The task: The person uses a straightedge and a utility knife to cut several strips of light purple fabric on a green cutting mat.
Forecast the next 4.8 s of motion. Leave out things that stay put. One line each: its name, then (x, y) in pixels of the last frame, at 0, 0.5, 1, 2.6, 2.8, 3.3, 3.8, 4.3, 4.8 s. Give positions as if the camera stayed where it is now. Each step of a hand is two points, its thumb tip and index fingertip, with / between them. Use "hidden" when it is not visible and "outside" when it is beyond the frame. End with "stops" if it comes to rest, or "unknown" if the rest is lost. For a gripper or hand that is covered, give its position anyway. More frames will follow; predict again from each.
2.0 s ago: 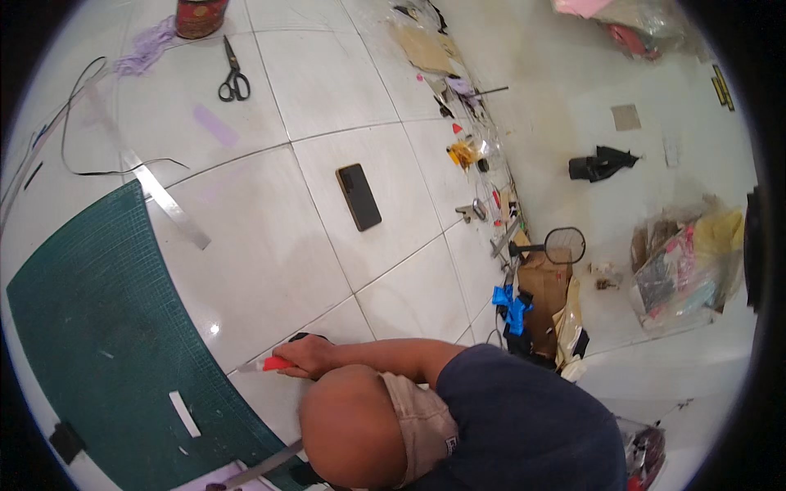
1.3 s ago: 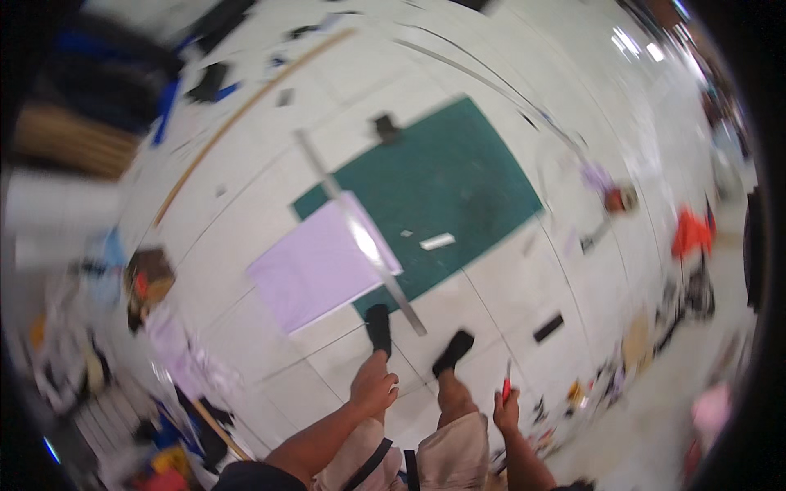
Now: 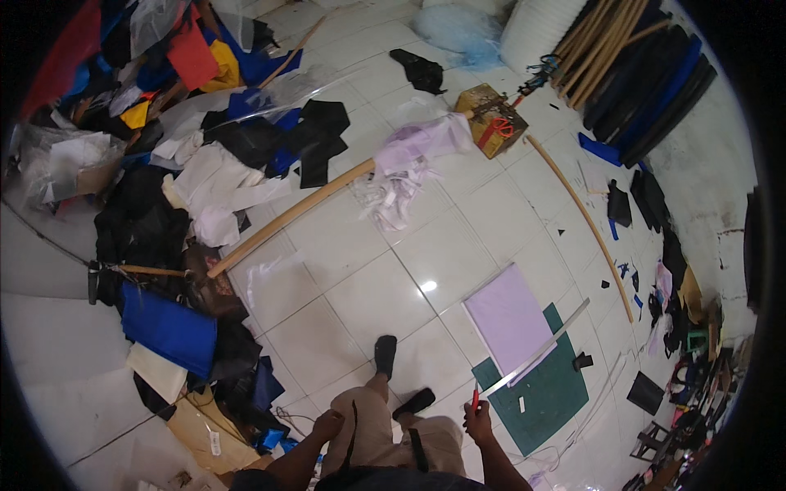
red utility knife: (475, 398) (482, 363) (498, 253) (494, 195) (502, 184) (530, 172) (541, 169) (544, 157) (540, 145)
crumpled light purple fabric: (418, 147) (418, 147) (418, 147) (397, 156) (400, 155) (399, 164) (392, 158) stops
left hand: (343, 419)/(340, 418) (331, 404)/(325, 402) (360, 314)/(355, 315) (424, 152)/(419, 153) (432, 160)/(425, 164) (416, 168)/(409, 164) (458, 169)/(448, 173) (473, 143)/(462, 149) (439, 112)/(433, 115)
right hand: (465, 406)/(474, 405) (473, 373)/(481, 372) (491, 256)/(490, 263) (492, 192)/(494, 201) (498, 178)/(496, 191) (523, 166)/(520, 175) (539, 162)/(536, 170) (542, 150)/(539, 160) (537, 138)/(538, 150)

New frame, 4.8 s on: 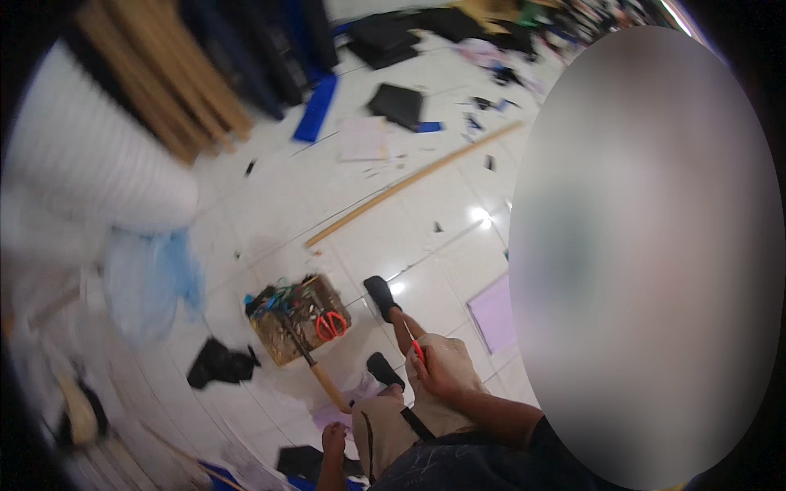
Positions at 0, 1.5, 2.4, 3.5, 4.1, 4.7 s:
red utility knife: (416, 347) outside (533, 469) (622, 418) (622, 377) (613, 375)
left hand: (342, 424)/(340, 422) (526, 393)/(518, 383) (626, 379)/(623, 372) (636, 365)/(632, 360) (619, 385)/(615, 384) (614, 347)/(613, 339)
right hand: (414, 360)/(421, 349) (491, 490)/outside (539, 464)/(529, 468) (624, 416)/(619, 420) (618, 380)/(620, 381) (609, 378)/(612, 380)

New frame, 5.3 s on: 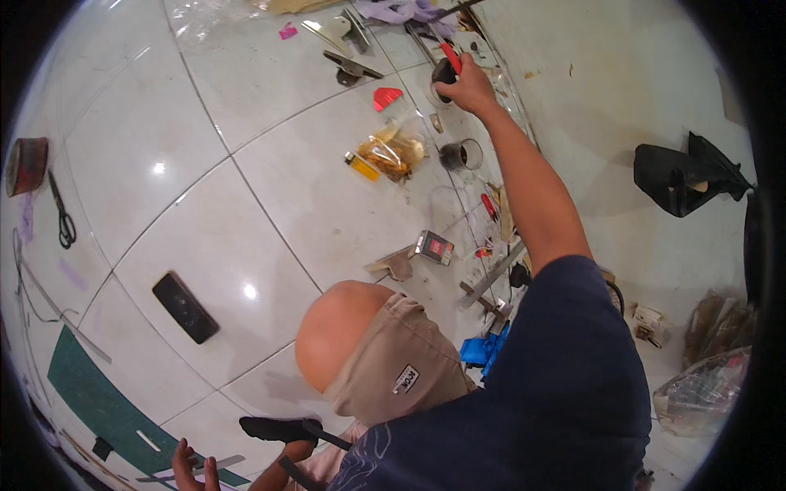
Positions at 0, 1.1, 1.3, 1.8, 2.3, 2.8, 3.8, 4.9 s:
red utility knife: (451, 55) (62, 349) (84, 367) (95, 368) (107, 365) (105, 354) (59, 393) (161, 463)
dark sharpening stone: (443, 79) (70, 359) (85, 366) (96, 369) (89, 369) stops
left hand: (212, 461)/(184, 440) (161, 430)/(148, 409) (164, 458)/(153, 443) (231, 490)/(227, 488) outside outside (194, 479)/(180, 477) (183, 460)/(164, 465)
right hand: (438, 89)/(458, 66) (80, 354)/(59, 346) (92, 361)/(80, 361) (97, 362)/(89, 362) (112, 365)/(103, 358) (106, 360)/(115, 351) (71, 397)/(66, 386) (171, 463)/(164, 458)

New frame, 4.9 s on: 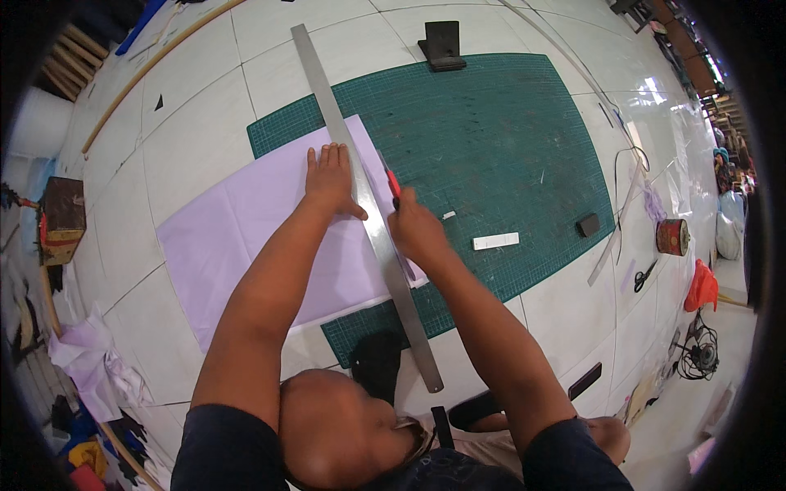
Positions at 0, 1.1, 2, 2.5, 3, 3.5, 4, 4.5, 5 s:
red utility knife: (393, 183) (353, 141) (431, 311) (352, 138) (352, 134) (415, 294) (384, 178) (353, 141) (379, 204)
right hand: (396, 214)/(407, 203) (354, 165)/(365, 159) (434, 343)/(445, 336) (347, 168)/(364, 161) (352, 155)/(363, 154) (421, 318)/(429, 309) (389, 213)/(398, 201) (351, 166)/(364, 160) (387, 231)/(393, 222)

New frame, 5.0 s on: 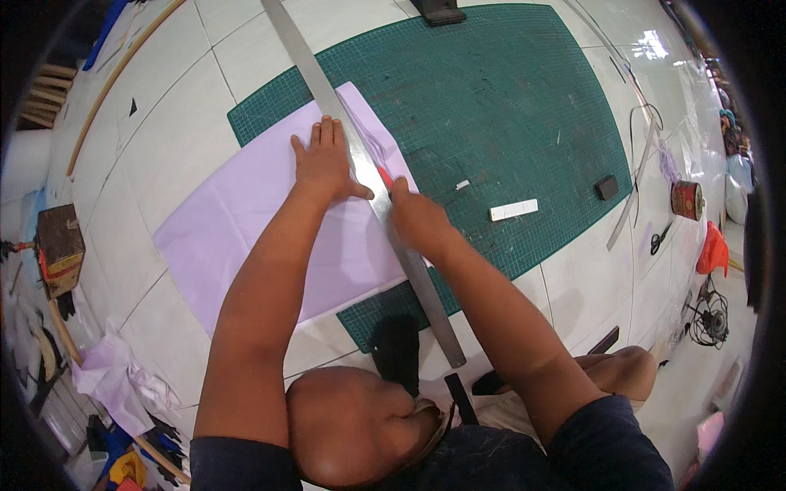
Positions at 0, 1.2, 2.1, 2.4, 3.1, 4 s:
red utility knife: (384, 178) (543, 252) (603, 207) (610, 216) (597, 221) (429, 297)
narrow light purple fabric strip: (383, 150) (386, 162) (401, 138) stops
left hand: (364, 199)/(334, 121) (355, 68)/(346, 59) (264, 237)/(259, 222) (250, 249)/(246, 239) (271, 196)/(259, 176) (318, 138)/(309, 120)
right hand: (396, 206)/(402, 196) (527, 258)/(533, 264) (604, 214)/(594, 222) (610, 220)/(601, 227) (601, 235)/(606, 217) (419, 309)/(437, 293)

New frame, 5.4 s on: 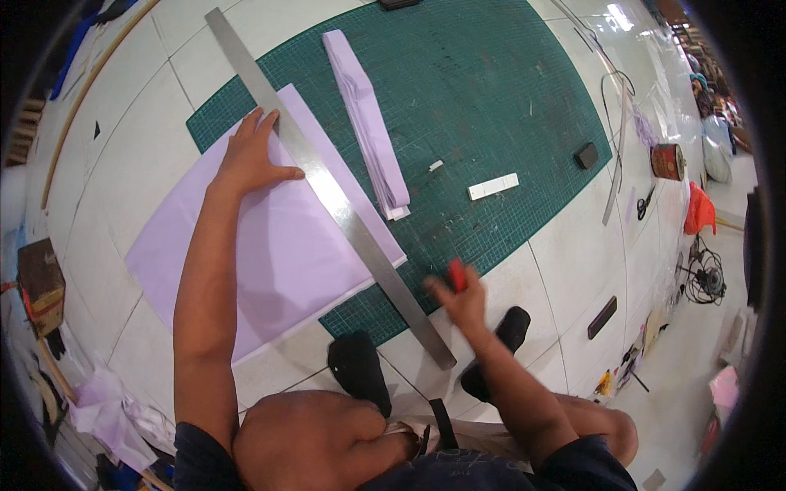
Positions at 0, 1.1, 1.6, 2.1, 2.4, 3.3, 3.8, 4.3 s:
red utility knife: (457, 274) (530, 180) (512, 125) (368, 52) (367, 54) (369, 50) (491, 206) (473, 229)
long steel ruler: (328, 194) (327, 190) (329, 179) (321, 170) (321, 170) (322, 170) (343, 193) (334, 195)
short metal measuring strip: (493, 187) (493, 185) (442, 120) (319, 85) (322, 87) (319, 83) (431, 224) (421, 246)
left hand: (296, 174)/(273, 110) (305, 179)/(277, 112) (310, 183)/(277, 113) (312, 184)/(278, 114) unknown
right hand: (435, 279)/(455, 273) (511, 184)/(523, 191) (480, 119)/(482, 121) (344, 72)/(353, 72) (346, 75)/(358, 74) (343, 68)/(353, 70) (458, 211)/(462, 208) (446, 236)/(452, 231)

